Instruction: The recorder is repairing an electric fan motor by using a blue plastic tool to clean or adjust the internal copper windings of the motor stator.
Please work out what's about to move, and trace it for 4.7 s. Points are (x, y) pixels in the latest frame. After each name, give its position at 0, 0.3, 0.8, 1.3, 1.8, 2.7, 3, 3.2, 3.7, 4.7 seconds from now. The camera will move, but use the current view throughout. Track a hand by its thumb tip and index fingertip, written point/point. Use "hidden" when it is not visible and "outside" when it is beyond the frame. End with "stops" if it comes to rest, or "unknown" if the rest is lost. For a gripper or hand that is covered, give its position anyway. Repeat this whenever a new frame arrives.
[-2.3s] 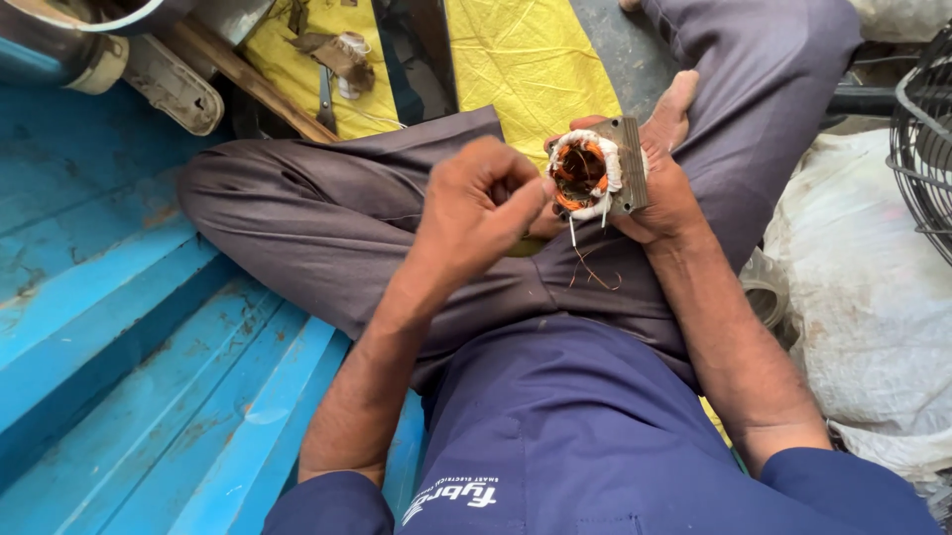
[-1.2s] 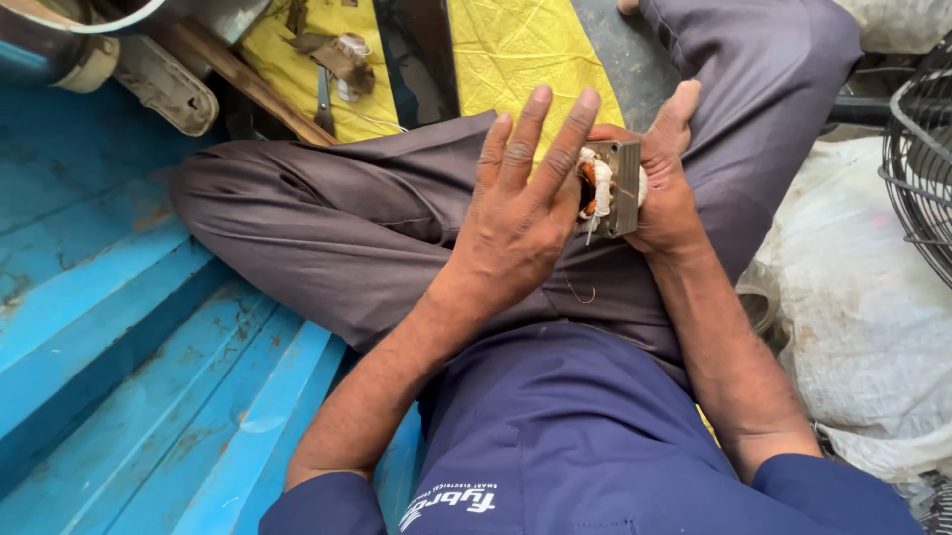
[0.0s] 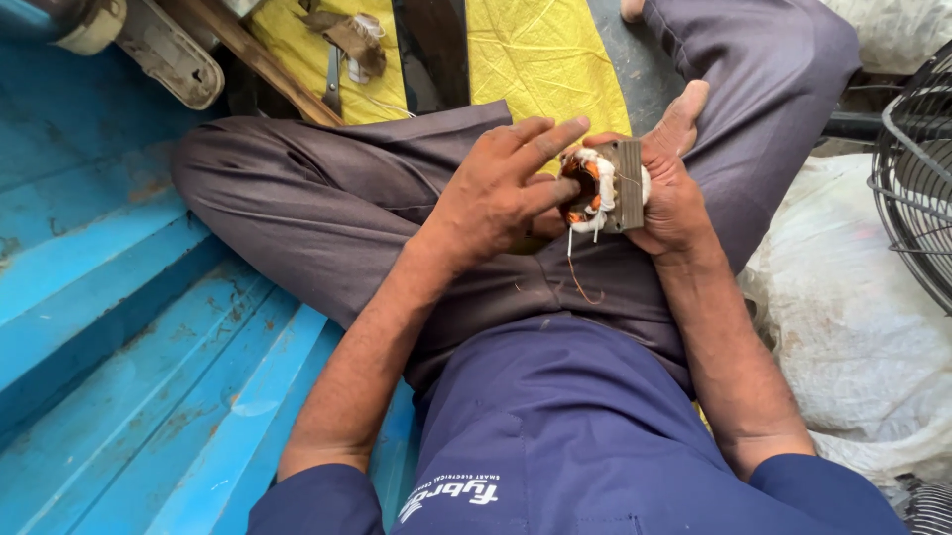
motor stator with copper windings: (608, 187) (620, 185) (596, 174) (584, 168) (539, 118) (550, 89) (548, 91) (552, 93) (550, 93) (564, 97)
left hand: (553, 197)/(576, 179) (518, 204)/(567, 177) (544, 186)/(564, 144) (536, 191)/(538, 168) (540, 172)/(504, 123) (551, 131)/(505, 47) (550, 137)/(504, 41) (554, 143)/(506, 39) (558, 142)/(513, 39) (574, 151)/(552, 43)
right hand: (611, 166)/(587, 148) (644, 155)/(595, 136) (603, 153)/(574, 133) (583, 154)/(565, 135) (555, 123)/(539, 89) (573, 123)/(579, 111) (573, 121)/(585, 104) (578, 124)/(588, 110) (578, 114)/(575, 114) (575, 112)/(578, 118)

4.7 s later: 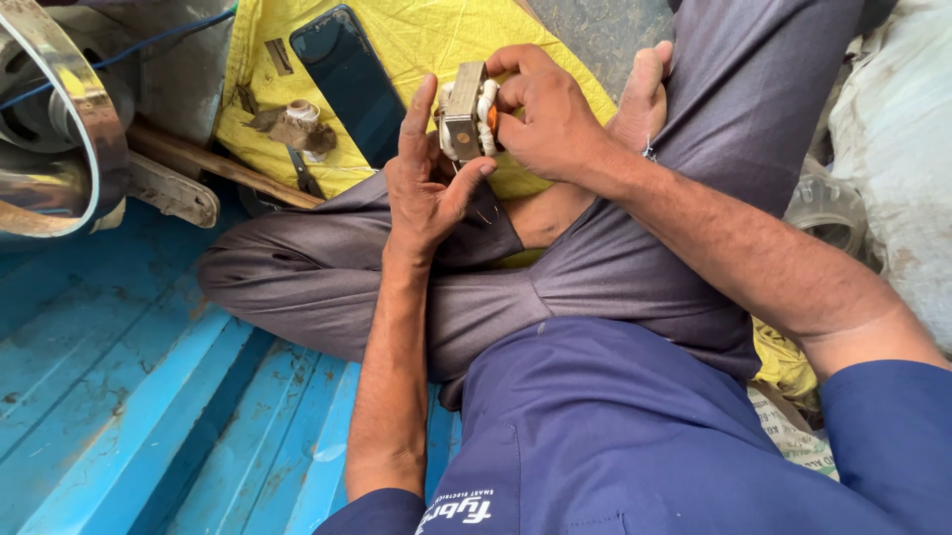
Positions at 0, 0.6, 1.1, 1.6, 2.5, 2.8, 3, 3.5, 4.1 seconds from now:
left hand: (495, 162)/(421, 80) (496, 168)/(425, 84) (492, 171)/(428, 74) (488, 186)/(425, 89) (478, 180)/(399, 77) (479, 179)/(401, 75) (479, 177)/(401, 74) (476, 182)/(405, 72) (478, 183)/(389, 79)
right hand: (491, 119)/(500, 121) (498, 128)/(498, 119) (499, 120)/(505, 119) (502, 133)/(509, 125) (517, 159)/(511, 137) (513, 157)/(484, 134) (512, 141)/(490, 124) (500, 151)/(489, 142) (500, 158)/(500, 137)

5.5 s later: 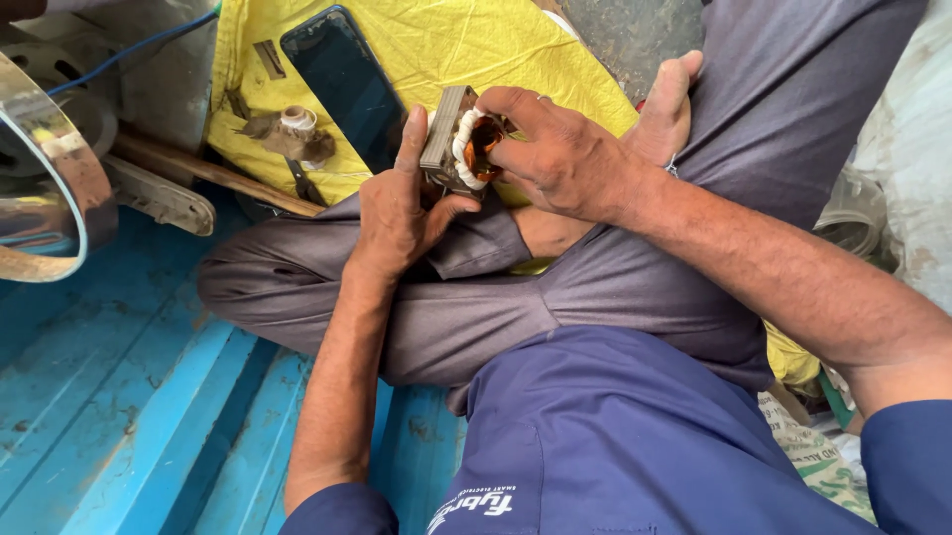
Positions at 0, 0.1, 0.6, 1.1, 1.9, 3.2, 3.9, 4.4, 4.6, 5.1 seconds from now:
left hand: (479, 211)/(407, 111) (480, 209)/(406, 111) (475, 199)/(412, 104) (479, 204)/(418, 107) (470, 195)/(388, 85) (478, 189)/(399, 81) (477, 205)/(400, 119) (471, 205)/(397, 106) stops
right hand: (500, 169)/(502, 156) (501, 167)/(501, 156) (510, 168)/(503, 141) (484, 162)/(483, 151) (489, 142)/(485, 138) (494, 136)/(499, 131) (489, 125)/(490, 119) (484, 122)/(498, 130) (490, 135)/(496, 132) (483, 134)/(484, 123)

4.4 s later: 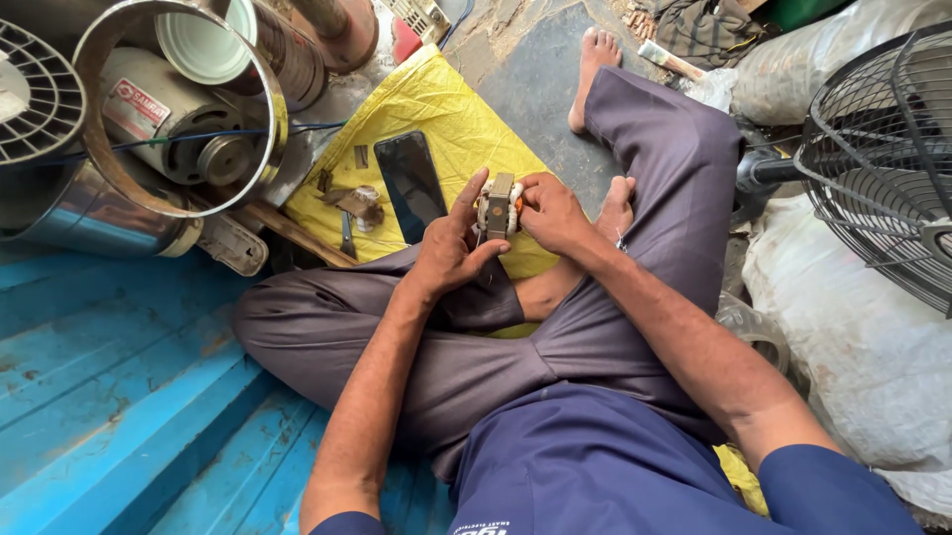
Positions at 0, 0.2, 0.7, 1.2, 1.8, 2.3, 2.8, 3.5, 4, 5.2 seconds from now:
right hand: (517, 207)/(524, 216) (520, 215)/(524, 215) (516, 213)/(517, 208) (516, 217)/(526, 218) (521, 218)/(523, 214) (545, 234)/(536, 218) (534, 245)/(515, 220) (529, 223)/(525, 203) (521, 224)/(523, 220) (529, 255)/(515, 225)

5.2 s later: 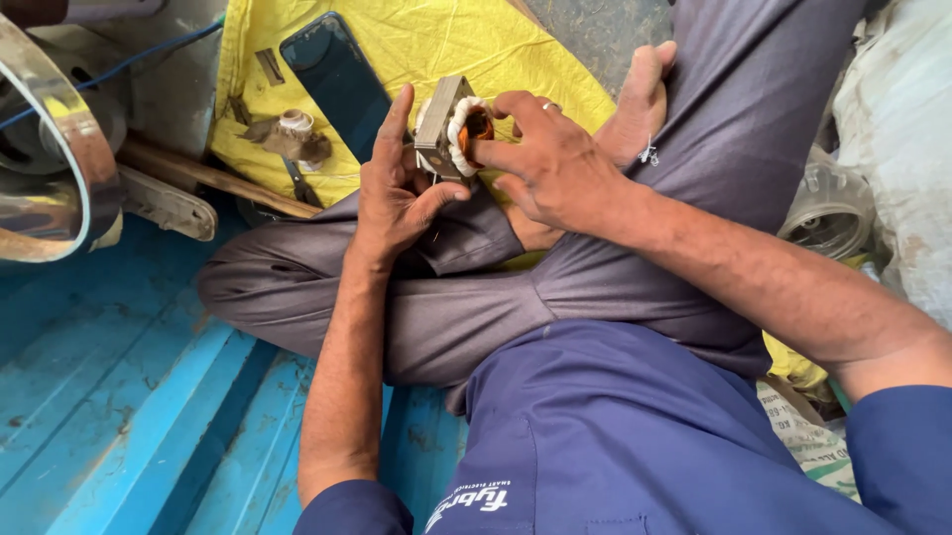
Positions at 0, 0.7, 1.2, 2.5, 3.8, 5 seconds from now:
left hand: (469, 192)/(403, 90) (475, 204)/(412, 99) (475, 198)/(418, 104) (481, 198)/(412, 109) (470, 199)/(391, 103) (478, 195)/(425, 104)
right hand: (502, 182)/(475, 150) (499, 158)/(493, 139) (496, 168)/(494, 145) stops

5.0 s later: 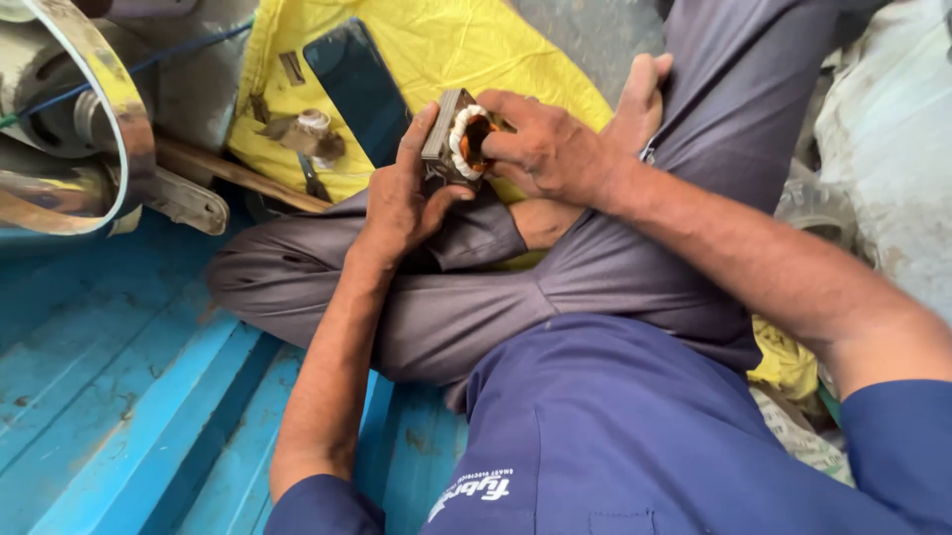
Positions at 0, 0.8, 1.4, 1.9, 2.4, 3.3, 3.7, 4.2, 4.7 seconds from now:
motor stator with copper windings: (460, 138) (450, 137) (455, 136) (457, 141) (457, 142) (566, 250) (556, 233) (545, 219) (544, 217)
left hand: (475, 195)/(425, 104) (469, 195)/(418, 108) (469, 195)/(425, 106) (479, 202)/(418, 95) (478, 205)/(421, 97) (455, 279)/(407, 213) (501, 243)/(494, 214) (494, 228)/(483, 202) (490, 214)/(484, 186)
right hand: (493, 167)/(486, 148) (482, 175)/(477, 129) (493, 176)/(479, 136) (498, 167)/(483, 152) (495, 146)/(493, 117) (569, 250)/(538, 184) (582, 216)/(543, 180) (550, 226)/(522, 192) (555, 211)/(523, 189)

